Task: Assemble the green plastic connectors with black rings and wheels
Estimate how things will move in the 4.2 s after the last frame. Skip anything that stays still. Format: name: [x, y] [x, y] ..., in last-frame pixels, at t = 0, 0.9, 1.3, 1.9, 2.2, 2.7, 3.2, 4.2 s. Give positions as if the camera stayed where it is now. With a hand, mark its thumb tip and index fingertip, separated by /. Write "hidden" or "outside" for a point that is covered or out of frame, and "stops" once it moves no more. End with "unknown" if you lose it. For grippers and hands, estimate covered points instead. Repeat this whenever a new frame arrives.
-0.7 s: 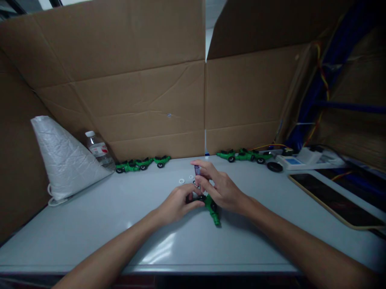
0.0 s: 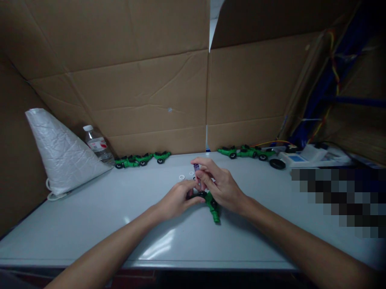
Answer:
right hand: [199, 174]/[192, 165] [199, 169]/[191, 168] [196, 169]/[194, 171] [190, 178]/[192, 180] [195, 171]/[189, 170] [197, 174]/[193, 176] [196, 175]/[196, 177] [196, 174]/[196, 179]

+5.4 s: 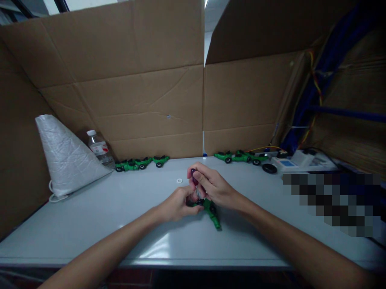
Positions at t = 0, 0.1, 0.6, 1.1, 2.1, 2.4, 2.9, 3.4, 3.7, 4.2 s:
green plastic connector: [208, 208] [209, 207] [208, 209] [208, 207] [205, 211] [205, 210] [208, 208] [204, 201] [198, 199] [200, 199]
purple-handled screwdriver: [195, 181] [195, 182] [194, 182] [194, 181] [192, 182] [195, 181] [192, 181] [200, 174] [204, 174] [200, 178]
left hand: [203, 209]/[195, 204] [204, 210]/[195, 204] [204, 209]/[192, 207] [202, 208]/[195, 204] [202, 208]/[201, 199] [201, 208]/[199, 203] [202, 208]/[193, 205] [199, 203]/[192, 199] [194, 196]/[196, 191] [203, 211]/[193, 203]
right hand: [193, 173]/[190, 180] [193, 172]/[190, 182] [193, 176]/[191, 187] [192, 180]/[191, 185] [190, 177]/[184, 184] [194, 176]/[191, 183] [189, 179]/[190, 186] [197, 170]/[195, 173] [203, 167]/[198, 163] [198, 174]/[195, 172]

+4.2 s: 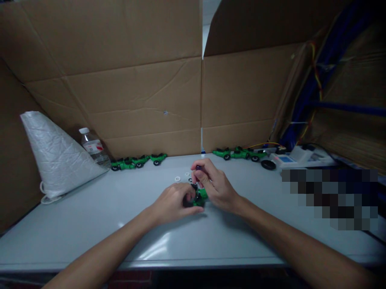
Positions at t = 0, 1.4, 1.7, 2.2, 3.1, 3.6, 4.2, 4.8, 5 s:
green plastic connector: [198, 198] [204, 202] [204, 199] [206, 206] [205, 202] [205, 205] [202, 200] [201, 205] [201, 201]
purple-handled screwdriver: [198, 177] [184, 176] [190, 178] [192, 179] [190, 181] [195, 180] [179, 186] stops
left hand: [201, 210]/[191, 202] [199, 203]/[201, 200] [199, 203]/[197, 198] [201, 207]/[203, 203] [202, 208]/[199, 202] [200, 207]/[202, 204] [199, 207]/[194, 202] [197, 208]/[198, 203] [198, 207]/[194, 203]
right hand: [196, 172]/[193, 171] [194, 172]/[192, 174] [188, 176]/[193, 176] [191, 170]/[185, 166] [186, 178]/[195, 175] [194, 169]/[187, 170] [187, 178]/[189, 180] [191, 174]/[190, 178] [188, 177]/[189, 179]

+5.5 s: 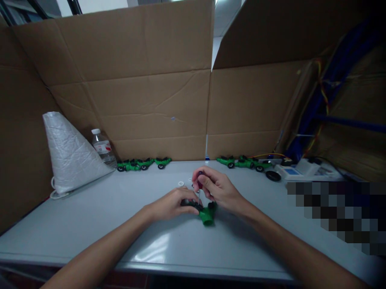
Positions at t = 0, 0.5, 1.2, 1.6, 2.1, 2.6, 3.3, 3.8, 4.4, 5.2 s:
green plastic connector: [204, 212] [206, 214] [200, 207] [191, 184] [182, 175] [180, 175] [175, 172] [175, 170] [175, 175] [180, 180]
purple-handled screwdriver: [201, 182] [198, 186] [218, 183] [208, 206] stops
white ring: [181, 184] [181, 184] [181, 184] [181, 184] [181, 184] [181, 184] [181, 184] hidden hidden [190, 180]
left hand: [202, 215]/[202, 210] [202, 216]/[200, 210] [196, 207]/[201, 202] [187, 183]/[187, 180] [182, 174]/[178, 173] [183, 178]/[174, 164] [175, 167]/[166, 164] [175, 167]/[168, 169] [175, 169]/[175, 166] [183, 176]/[180, 169]
right hand: [198, 176]/[195, 183] [191, 184]/[192, 188] [211, 171]/[212, 173] [210, 179]/[213, 181] [201, 181]/[201, 179] [201, 186]/[199, 184] [192, 193]/[184, 185] [189, 194]/[181, 188] [191, 194]/[189, 195] [193, 182]/[191, 181]

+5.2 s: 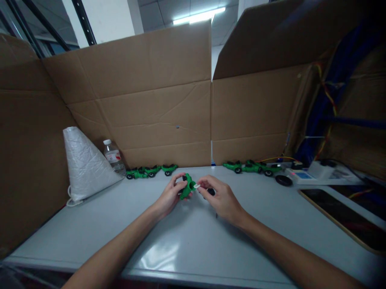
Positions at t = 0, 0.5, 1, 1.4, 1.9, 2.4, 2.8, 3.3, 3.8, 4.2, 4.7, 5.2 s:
green plastic connector: [187, 186] [189, 187] [190, 185] [190, 185] [193, 186] [194, 183] [196, 187] [198, 190] stops
left hand: [189, 182]/[186, 175] [191, 184]/[189, 176] [191, 186]/[190, 176] [192, 186]/[190, 175] [193, 188]/[194, 176] [193, 185]/[190, 174] [197, 194]/[197, 176] [198, 197]/[202, 185] [198, 197]/[202, 185] [197, 197]/[201, 184] [197, 198]/[203, 188] [196, 196]/[201, 185]
right hand: [200, 188]/[198, 187] [199, 189]/[196, 186] [198, 188]/[197, 190] [199, 189]/[198, 189] [196, 192]/[200, 186] [196, 187]/[194, 186] [200, 183]/[194, 185] [199, 188]/[189, 189] [199, 188]/[189, 185] stops

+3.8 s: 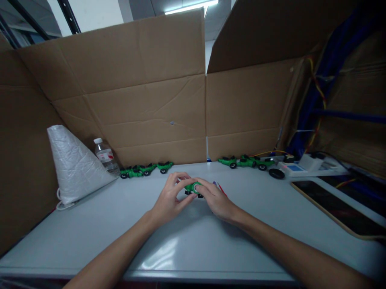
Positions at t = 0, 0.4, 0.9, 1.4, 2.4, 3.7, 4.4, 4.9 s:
green plastic connector: [194, 189] [194, 189] [194, 190] [193, 188] [194, 188] [194, 189] [188, 181] [185, 183]
left hand: [194, 195]/[197, 182] [193, 194]/[197, 182] [194, 195]/[199, 185] [192, 194]/[197, 182] [192, 193]/[197, 181] [194, 195]/[197, 183] [187, 182]/[184, 178] [184, 176]/[183, 181]
right hand: [195, 185]/[185, 183] [197, 187]/[185, 181] [198, 191]/[185, 182] [195, 187]/[185, 180] [197, 188]/[185, 177] [196, 187]/[184, 182] [199, 177]/[195, 175] [199, 181]/[198, 181]

